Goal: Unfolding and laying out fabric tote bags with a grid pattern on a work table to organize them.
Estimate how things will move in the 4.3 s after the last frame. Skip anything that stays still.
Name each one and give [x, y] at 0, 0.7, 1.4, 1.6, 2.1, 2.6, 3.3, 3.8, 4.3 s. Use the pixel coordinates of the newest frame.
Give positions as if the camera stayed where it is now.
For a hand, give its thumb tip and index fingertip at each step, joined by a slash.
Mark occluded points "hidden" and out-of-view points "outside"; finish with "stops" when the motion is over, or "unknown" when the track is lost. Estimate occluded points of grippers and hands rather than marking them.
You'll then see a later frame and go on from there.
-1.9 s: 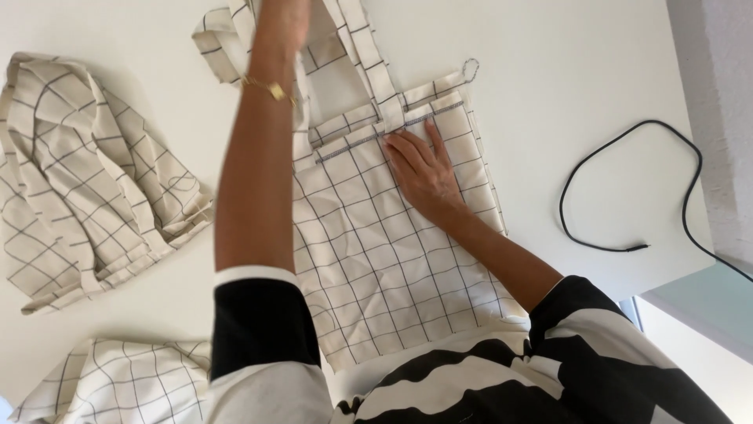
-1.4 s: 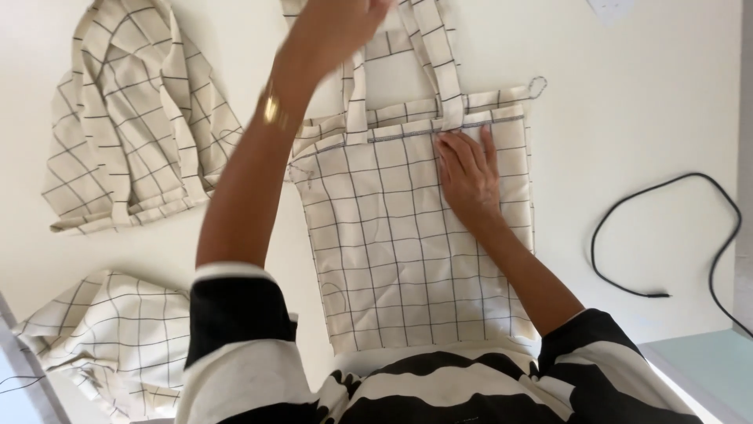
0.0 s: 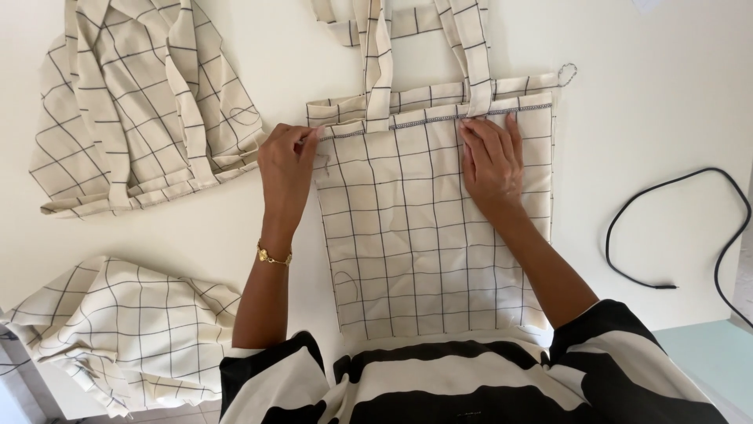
cream grid-pattern tote bag: [435, 218] [426, 216] [440, 212] [438, 202] [439, 199] [474, 158] stops
cream grid-pattern tote bag: [141, 112] [141, 112] [141, 112] [141, 112] [141, 112] [149, 113] [260, 282] [318, 230] [323, 199]
left hand: [318, 134]/[318, 137] [335, 134]/[323, 126] [319, 122]/[321, 121] [321, 112]/[322, 103] [284, 118]/[286, 99] [229, 175]/[217, 165] outside outside outside
right hand: [465, 141]/[460, 127] [466, 139]/[462, 124] [562, 92]/[579, 95] [550, 84]/[566, 70] [441, 141]/[448, 95] [451, 114]/[458, 74] [184, 327]/[216, 328] unknown

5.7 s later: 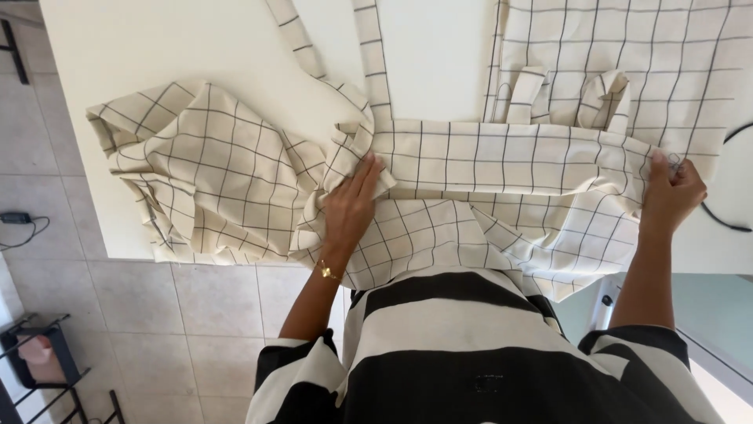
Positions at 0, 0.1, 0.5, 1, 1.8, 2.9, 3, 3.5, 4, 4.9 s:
cream grid-pattern tote bag: [482, 200] [484, 199] [484, 201] [486, 200] [484, 202] [498, 207] [503, 197] [510, 186] [522, 190] [545, 187]
left hand: [357, 182]/[379, 161] [357, 183]/[380, 162] [356, 184]/[383, 163] [360, 177]/[383, 162] [363, 176]/[382, 161] [324, 203]/[337, 202] [320, 211]/[347, 205] [325, 209]/[365, 201] [332, 213]/[370, 197] [500, 249]/[521, 247]
right hand: [660, 153]/[675, 191] [660, 151]/[673, 189] [662, 152]/[675, 192] [664, 152]/[675, 193] [661, 152]/[674, 193] [424, 194]/[419, 156] [401, 200]/[401, 174] [423, 189]/[432, 194] [432, 192]/[443, 196] [453, 179]/[468, 167]

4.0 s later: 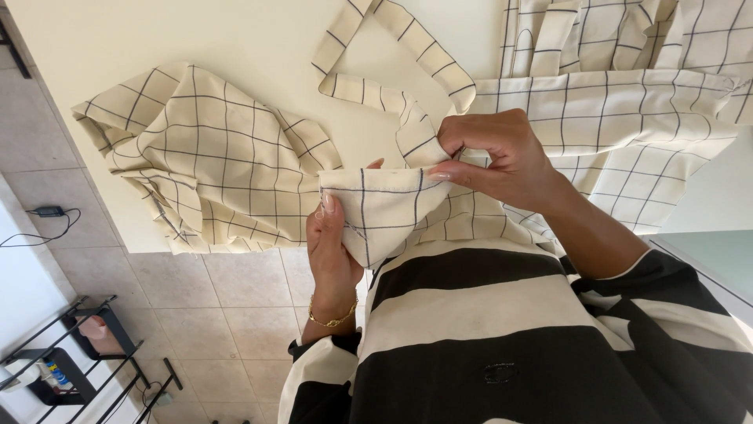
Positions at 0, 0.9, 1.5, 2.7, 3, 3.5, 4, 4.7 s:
cream grid-pattern tote bag: [541, 159] [563, 157] [565, 158] [546, 184] [556, 177] [550, 170] [632, 173] [608, 168]
left hand: [327, 199]/[368, 176] [517, 232]/[541, 227] [535, 239]/[562, 238] [316, 180]/[326, 177] [331, 182]/[333, 160] [472, 223]/[509, 198] [448, 136]/[433, 60] [530, 118]/[537, 112]
right hand: [436, 167]/[449, 171] [460, 149]/[477, 133] [453, 151]/[459, 130] [564, 125]/[608, 14] outside [708, 90]/[705, 74] [572, 191]/[650, 89] [723, 131]/[728, 132]

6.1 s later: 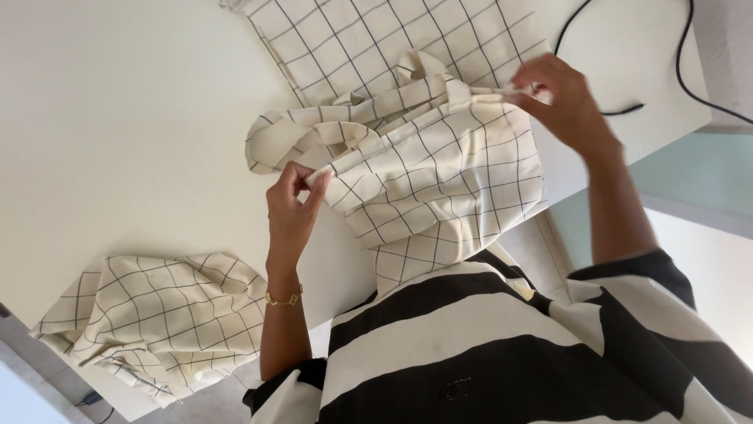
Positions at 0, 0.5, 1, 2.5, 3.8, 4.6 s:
cream grid-pattern tote bag: [435, 177] [437, 228] [422, 277] [385, 121] [381, 123] [373, 117]
left hand: [326, 175]/[309, 194] [59, 266]/outside [147, 303]/[95, 309] [353, 218]/[349, 209] [359, 216]/[357, 207] [362, 213]/[357, 215]

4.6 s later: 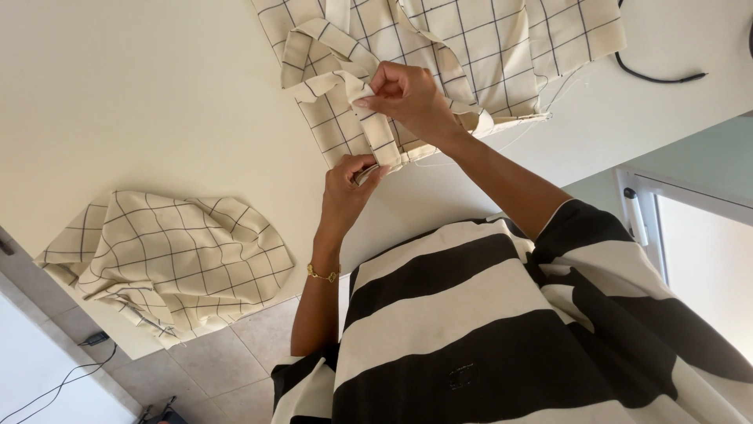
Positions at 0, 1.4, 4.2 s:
cream grid-pattern tote bag: [412, 59] [408, 61] outside
left hand: [387, 168]/[381, 170] [378, 170]/[385, 168] outside
right hand: [354, 103]/[375, 104] [484, 128]/[492, 123] outside

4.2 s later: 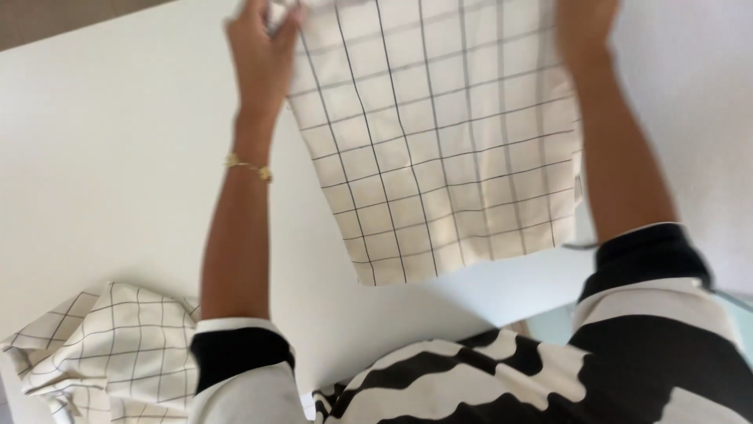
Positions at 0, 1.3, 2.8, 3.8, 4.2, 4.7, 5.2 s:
cream grid-pattern tote bag: [441, 135] [384, 141] stops
cream grid-pattern tote bag: [112, 353] [144, 353] [298, 301] [252, 301] [240, 301] [230, 304] [241, 303]
left hand: [299, 7]/[268, 34] [139, 386]/[105, 393] [127, 297]/[139, 288] [128, 277]/[147, 268] [132, 274]/[144, 271] [122, 270]/[131, 276] [140, 275]/[141, 267]
right hand: outside [190, 342]/[180, 322] [454, 182]/[453, 179] unknown

